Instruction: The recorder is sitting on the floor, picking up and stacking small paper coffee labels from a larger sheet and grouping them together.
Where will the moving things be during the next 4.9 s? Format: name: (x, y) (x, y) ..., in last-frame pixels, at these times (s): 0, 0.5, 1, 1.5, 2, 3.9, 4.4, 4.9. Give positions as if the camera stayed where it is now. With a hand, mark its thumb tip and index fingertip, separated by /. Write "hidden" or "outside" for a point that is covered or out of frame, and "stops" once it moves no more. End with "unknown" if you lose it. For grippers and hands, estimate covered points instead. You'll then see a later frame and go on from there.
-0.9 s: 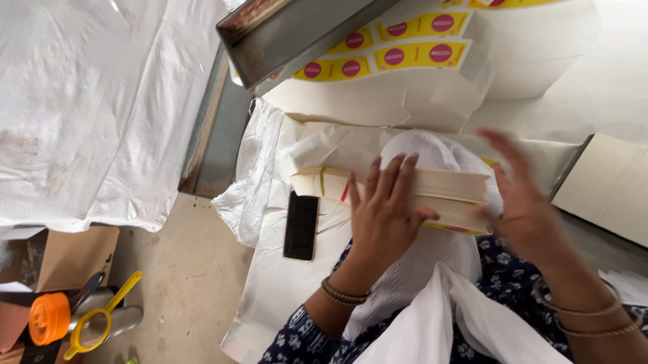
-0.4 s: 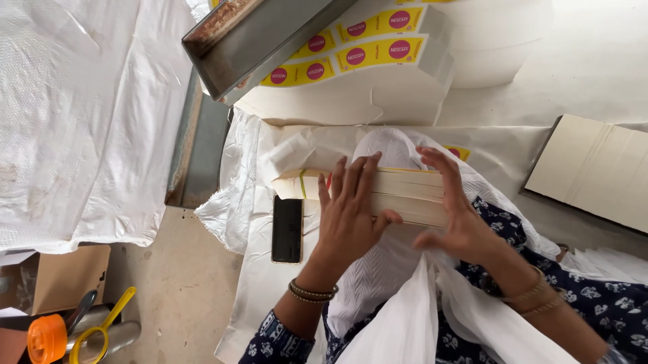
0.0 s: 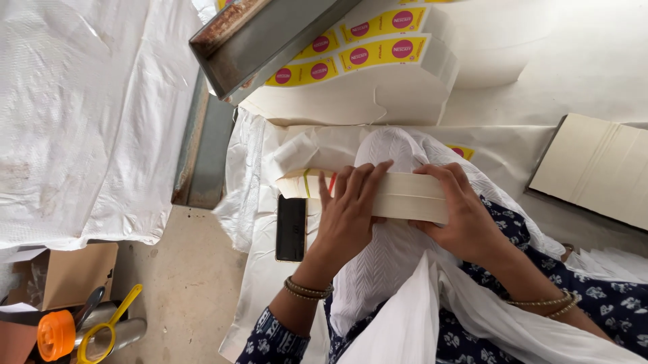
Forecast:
stack of paper coffee labels: (397, 195) (398, 190) (390, 187) (393, 186) (386, 186) (408, 197) (415, 207) (428, 215)
left hand: (385, 229)/(387, 164) (389, 223)/(360, 156) (303, 185)/(312, 143) (314, 193)/(338, 161) (381, 146)/(377, 132) (396, 213)/(415, 169) (395, 213)/(422, 176) (410, 217)/(439, 181)
right hand: (411, 223)/(419, 171) (392, 216)/(403, 153) (386, 205)/(394, 157) (382, 211)/(390, 158) (388, 206)/(411, 158) unknown

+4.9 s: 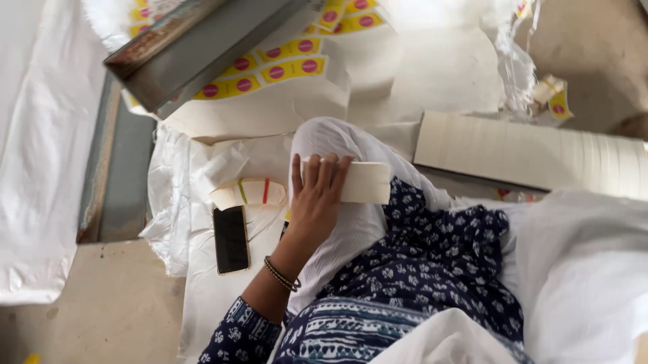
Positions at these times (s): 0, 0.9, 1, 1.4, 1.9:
stack of paper coffee labels: (345, 182) (376, 148) (370, 146) (356, 138) (354, 130)
left hand: (332, 189)/(347, 152) (354, 157)/(371, 110) (349, 156)/(362, 110) (301, 132)/(310, 106) (353, 130)/(331, 87)
right hand: outside/(547, 354) (373, 179)/(381, 116) (373, 171)/(374, 113) (350, 161)/(365, 106) (354, 155)/(367, 109)

